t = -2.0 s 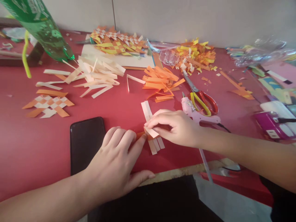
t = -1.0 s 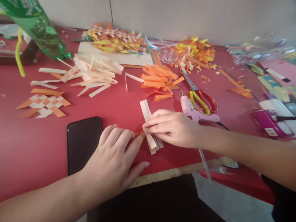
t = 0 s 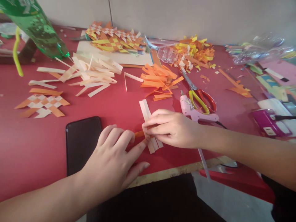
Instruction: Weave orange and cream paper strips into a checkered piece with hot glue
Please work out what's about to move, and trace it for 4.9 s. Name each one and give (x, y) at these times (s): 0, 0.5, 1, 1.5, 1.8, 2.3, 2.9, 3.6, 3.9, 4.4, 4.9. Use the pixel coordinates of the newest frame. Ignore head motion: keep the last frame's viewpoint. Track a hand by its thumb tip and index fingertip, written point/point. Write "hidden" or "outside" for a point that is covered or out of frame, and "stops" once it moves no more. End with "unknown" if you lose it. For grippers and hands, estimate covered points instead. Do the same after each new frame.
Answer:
orange and cream paper strip weave: (150, 136) (150, 136) (150, 133) (153, 138) (137, 121) (157, 120) (154, 124) (144, 114) (140, 106) (138, 107) (141, 112)
pink hot glue gun: (192, 111) (192, 111) (192, 111) (192, 111) (192, 111) (192, 111) (192, 111) (190, 117) (187, 119) (180, 122) (180, 119)
left hand: (145, 160)/(145, 142) (146, 162)/(144, 144) (144, 165)/(147, 145) (142, 165)/(150, 147) (139, 138)/(123, 95) (151, 118)/(151, 111) (150, 118)/(152, 121) (137, 107)/(138, 112) (132, 104)/(136, 105) (133, 103)/(137, 103) (137, 106)/(140, 107)
right hand: (153, 132)/(148, 138) (157, 130)/(146, 136) (153, 128)/(146, 131) (145, 131)/(146, 128) (145, 118)/(152, 115) (158, 104)/(162, 110) (155, 113)/(156, 118) (205, 120)/(198, 110) unknown

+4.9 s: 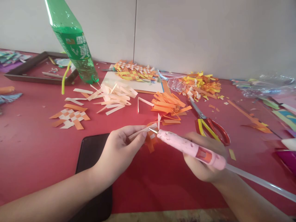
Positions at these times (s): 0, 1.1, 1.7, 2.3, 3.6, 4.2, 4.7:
orange and cream paper strip weave: (151, 136) (151, 132) (163, 157) (164, 167) (163, 144) stops
pink hot glue gun: (190, 149) (198, 142) (164, 138) stops
left hand: (148, 131)/(150, 130) (144, 127)/(147, 128) (160, 145)/(162, 149) (164, 151)/(167, 153) (156, 140)/(154, 140) (160, 143)/(161, 149) (159, 143)/(160, 154)
right hand: (187, 147)/(184, 149) (193, 143)/(189, 140) (197, 139)/(190, 131) (176, 162)/(170, 163) (183, 159)/(190, 146) (179, 146)/(179, 151) (178, 148)/(177, 152)

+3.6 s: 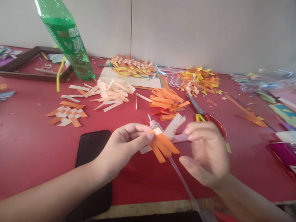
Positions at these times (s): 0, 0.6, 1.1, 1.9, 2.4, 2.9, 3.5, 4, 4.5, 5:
orange and cream paper strip weave: (160, 139) (163, 139) (162, 139) (162, 143) (159, 149) (157, 146) (158, 154) (160, 163) (162, 168) (163, 162)
left hand: (154, 135)/(152, 135) (158, 138)/(159, 144) (156, 138)/(157, 149) (158, 141)/(155, 156) (158, 141)/(157, 143) (156, 138)/(151, 125) (160, 151)/(161, 140) (162, 158)/(165, 143) (167, 164)/(164, 151) (166, 160)/(164, 155)
right hand: (180, 153)/(187, 140) (177, 141)/(176, 145) (175, 143)/(174, 146) (176, 147)/(177, 150) (174, 149)/(178, 137) (166, 154)/(166, 143) (164, 160)/(168, 157) (168, 154)/(168, 155) (167, 158)/(172, 155) (168, 155)/(170, 160)

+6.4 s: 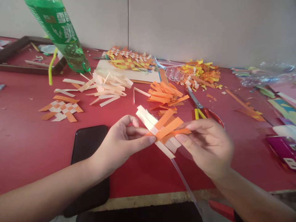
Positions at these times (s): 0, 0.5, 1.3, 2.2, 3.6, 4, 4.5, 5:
orange and cream paper strip weave: (160, 133) (163, 136) (159, 130) (157, 130) (162, 135) (161, 136) (158, 130) (133, 108)
pink hot glue gun: (160, 128) (160, 128) (160, 128) hidden hidden hidden hidden (168, 131)
left hand: (155, 137)/(139, 128) (159, 135)/(157, 137) (156, 134)/(149, 137) (158, 138)/(148, 135) (163, 148)/(154, 128) (162, 148)/(154, 129) (158, 138)/(153, 137) (136, 113)/(135, 117)
right hand: (177, 134)/(186, 130) (178, 135)/(183, 133) (165, 150)/(162, 157) (165, 154)/(164, 133) (165, 143)/(175, 111) (164, 145)/(175, 108) (176, 137)/(180, 113) (180, 132)/(173, 124)

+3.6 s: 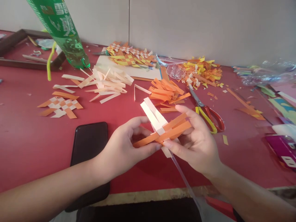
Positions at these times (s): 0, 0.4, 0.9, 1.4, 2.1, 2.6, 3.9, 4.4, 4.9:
orange and cream paper strip weave: (163, 132) (161, 133) (159, 127) (134, 104) (147, 116) (147, 117) (145, 114) stops
pink hot glue gun: hidden hidden hidden (169, 128) (186, 141) hidden (189, 140) stops
left hand: (164, 145)/(155, 125) (163, 145)/(155, 126) (159, 135)/(154, 134) (137, 110)/(136, 114) (148, 126)/(147, 125) (147, 127)/(151, 127) (144, 124)/(148, 124) (142, 124)/(146, 127) (140, 123)/(145, 125)
right hand: (166, 140)/(177, 108) (164, 142)/(177, 105) (177, 134)/(182, 110) (181, 130)/(174, 121) (181, 135)/(177, 136) unknown

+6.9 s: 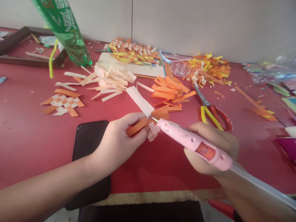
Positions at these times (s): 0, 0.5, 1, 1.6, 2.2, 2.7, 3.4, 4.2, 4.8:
orange and cream paper strip weave: (148, 117) (133, 100) (166, 141) (168, 156) (166, 157) (163, 147) (163, 148) (163, 149) (164, 134)
pink hot glue gun: (193, 144) (168, 129) (167, 128) stops
left hand: (148, 127)/(149, 128) (132, 106)/(131, 102) (160, 149)/(166, 146) (159, 162)/(169, 172) (160, 163)/(174, 164) (159, 153)/(166, 146) (158, 153)/(168, 146) (158, 153)/(169, 145) (162, 141)/(159, 135)
right hand: (190, 137)/(191, 139) (185, 133)/(173, 122) (189, 135)/(181, 128) (178, 144)/(173, 139) (179, 144)/(177, 147) (172, 150)/(167, 149) (175, 148)/(166, 150) (175, 150)/(167, 151) (192, 159)/(180, 143)

